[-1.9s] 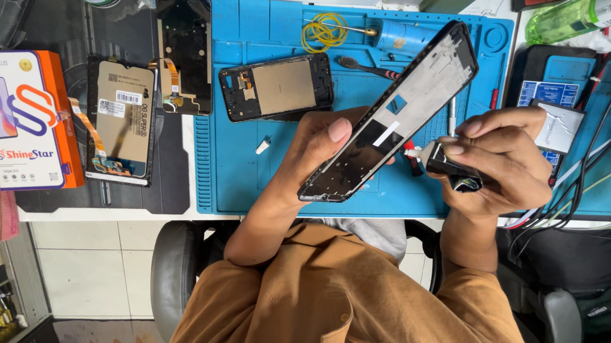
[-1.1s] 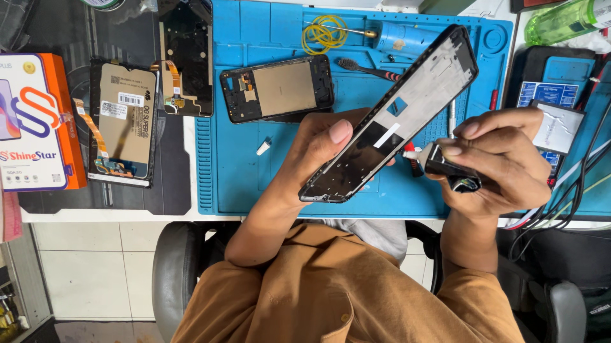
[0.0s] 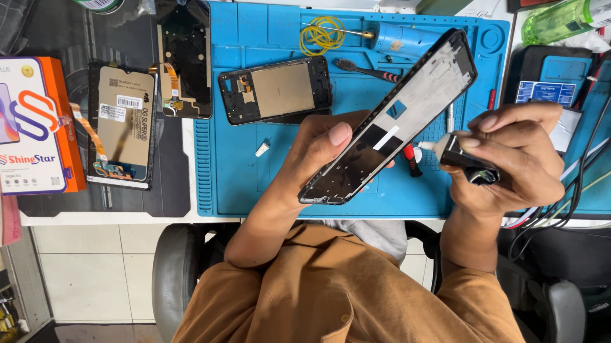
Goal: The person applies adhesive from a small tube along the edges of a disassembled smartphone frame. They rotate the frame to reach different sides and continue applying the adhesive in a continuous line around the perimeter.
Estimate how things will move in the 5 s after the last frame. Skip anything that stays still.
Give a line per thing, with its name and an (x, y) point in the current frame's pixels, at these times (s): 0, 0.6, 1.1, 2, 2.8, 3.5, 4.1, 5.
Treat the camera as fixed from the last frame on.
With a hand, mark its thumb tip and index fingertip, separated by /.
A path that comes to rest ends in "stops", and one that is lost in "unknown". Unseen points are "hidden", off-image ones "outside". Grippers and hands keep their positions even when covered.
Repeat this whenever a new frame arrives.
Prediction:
black and silver smartphone frame: (390, 121) (391, 123) (390, 125) (392, 127) (393, 128) (394, 129) (394, 130) (397, 139)
black adhesive tube with white nozzle: (463, 157) (467, 155) (469, 155) (477, 150) (479, 153) (483, 150) (490, 146) (584, 126)
left hand: (341, 127)/(396, 134) (343, 129)/(392, 141) (341, 132)/(393, 138) (344, 131)/(396, 139) (346, 130)/(399, 140) (348, 133)/(399, 139) (346, 137)/(399, 139) (350, 145)/(396, 159)
right hand: (435, 152)/(466, 138) (443, 156)/(473, 138) (446, 157)/(476, 135) (450, 154)/(484, 134) (456, 154)/(489, 133) (457, 147)/(496, 129) (462, 145)/(501, 128) (550, 127)/(578, 106)

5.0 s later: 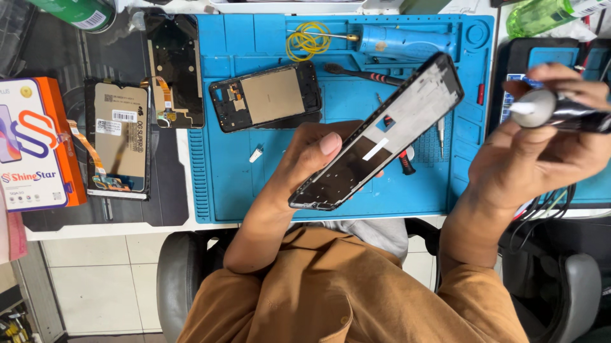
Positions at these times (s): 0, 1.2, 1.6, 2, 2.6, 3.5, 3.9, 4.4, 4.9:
black and silver smartphone frame: (378, 134) (287, 203) (272, 187) (274, 189) (277, 193) stops
black adhesive tube with white nozzle: (559, 111) (499, 163) (385, 192) (380, 194) (384, 195) (380, 197) (385, 197) (387, 200) (381, 198)
left hand: (330, 142)/(381, 154) (251, 305)/(295, 171) (253, 301)/(261, 169) (247, 299)/(263, 171) (246, 303)/(269, 178) (242, 301)/(271, 180) (240, 303)/(268, 184) stops
right hand: (525, 113)/(552, 92) (493, 181)/(488, 147) (375, 200)/(396, 176) (362, 200)/(390, 182) (364, 200)/(390, 185) (366, 201)/(392, 188) (369, 199)/(395, 187) (369, 202)/(398, 190) (366, 204)/(395, 190)

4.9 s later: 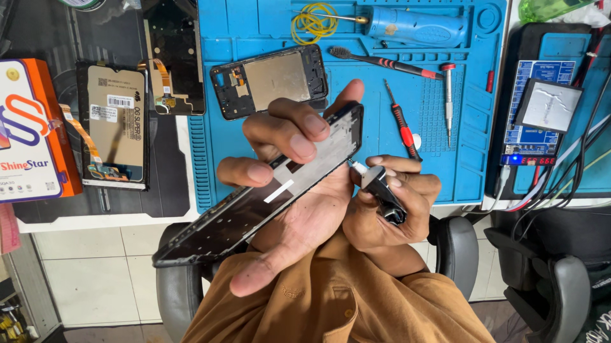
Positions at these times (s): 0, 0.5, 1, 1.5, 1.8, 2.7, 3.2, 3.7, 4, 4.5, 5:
black and silver smartphone frame: (269, 187) (273, 187) (271, 186) (273, 187) (276, 152) (321, 92) (314, 97) (314, 98) (315, 98) stops
black adhesive tube with white nozzle: (380, 189) (390, 186) (385, 187) (392, 184) (441, 141) (395, 196) (367, 203) (366, 204) (369, 203) (373, 202) (376, 200)
left hand: (233, 298)/(260, 176) (235, 295)/(265, 176) (235, 291)/(263, 175) (236, 291)/(263, 175) (213, 251)/(283, 112) (244, 109)/(380, 53) (240, 118)/(359, 54) (240, 118)/(360, 58) (240, 117)/(362, 57) (242, 115)/(366, 61) (244, 116)/(364, 67)
right hand: (365, 194)/(394, 180) (369, 191)/(398, 179) (370, 188)/(398, 180) (375, 181)/(402, 174) (442, 154)/(445, 132) (380, 207)/(399, 179) (349, 204)/(371, 187) (350, 207)/(372, 189) (351, 208)/(374, 190) (356, 207)/(378, 189) (359, 207)/(381, 190)

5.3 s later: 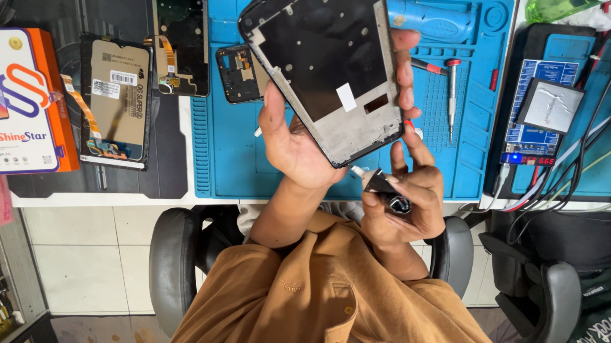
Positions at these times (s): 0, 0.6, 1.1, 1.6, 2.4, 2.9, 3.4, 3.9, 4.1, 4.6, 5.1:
black adhesive tube with white nozzle: (384, 188) (385, 188) (376, 191) (390, 188) (387, 188) (396, 185) (392, 184) (388, 187) (398, 185) (398, 185) (405, 182)
right hand: (364, 193)/(387, 179) (366, 194)/(388, 180) (361, 196)/(384, 182) (370, 194)/(393, 181) (373, 191)/(396, 181) (376, 190)/(399, 179) (375, 189)/(399, 179) (371, 191)/(396, 182) (377, 191)/(401, 182) (381, 190)/(406, 180) (384, 186)/(408, 178)

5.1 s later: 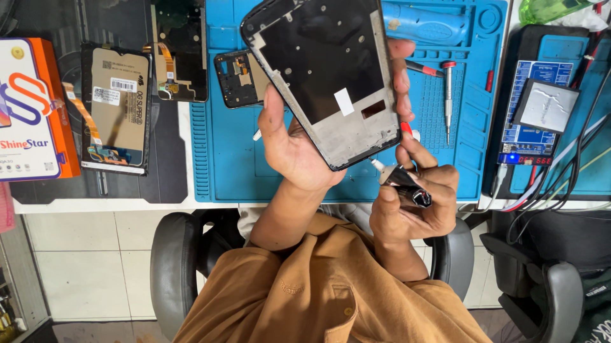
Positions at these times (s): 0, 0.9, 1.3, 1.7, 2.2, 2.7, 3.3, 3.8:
right hand: (382, 186)/(405, 178) (380, 187)/(404, 177) (384, 184)/(410, 177) (386, 186)/(409, 178) (389, 183)/(412, 175) (381, 188)/(406, 179) (389, 183)/(413, 176) (394, 184)/(418, 180)

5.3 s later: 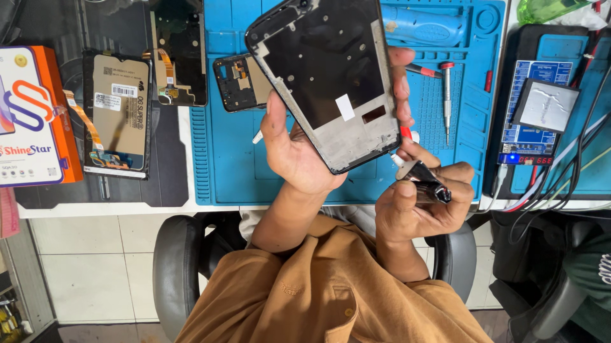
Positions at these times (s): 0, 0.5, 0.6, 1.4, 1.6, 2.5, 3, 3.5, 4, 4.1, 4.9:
black and silver smartphone frame: (330, 86) (328, 86) (331, 85) (370, 73) (372, 80) (338, 75) stops
black adhesive tube with white nozzle: (421, 178) (418, 178) (422, 178) (502, 147) (465, 159) (399, 171) stops
left hand: (260, 96)/(377, 58) (260, 97)/(376, 60) (260, 97)/(376, 62) (310, 71)/(405, 51) (307, 78)/(398, 66) (275, 114)/(354, 69) (277, 121)/(344, 72) (276, 120)/(347, 74) (274, 119)/(346, 74) (274, 118)/(346, 74) (273, 113)/(352, 71)
right hand: (404, 183)/(426, 181) (404, 183)/(426, 181) (404, 184)/(427, 181) (492, 166)/(491, 137) (462, 175)/(466, 141) (386, 184)/(411, 168) (379, 178)/(407, 165) (382, 176)/(410, 170) stops

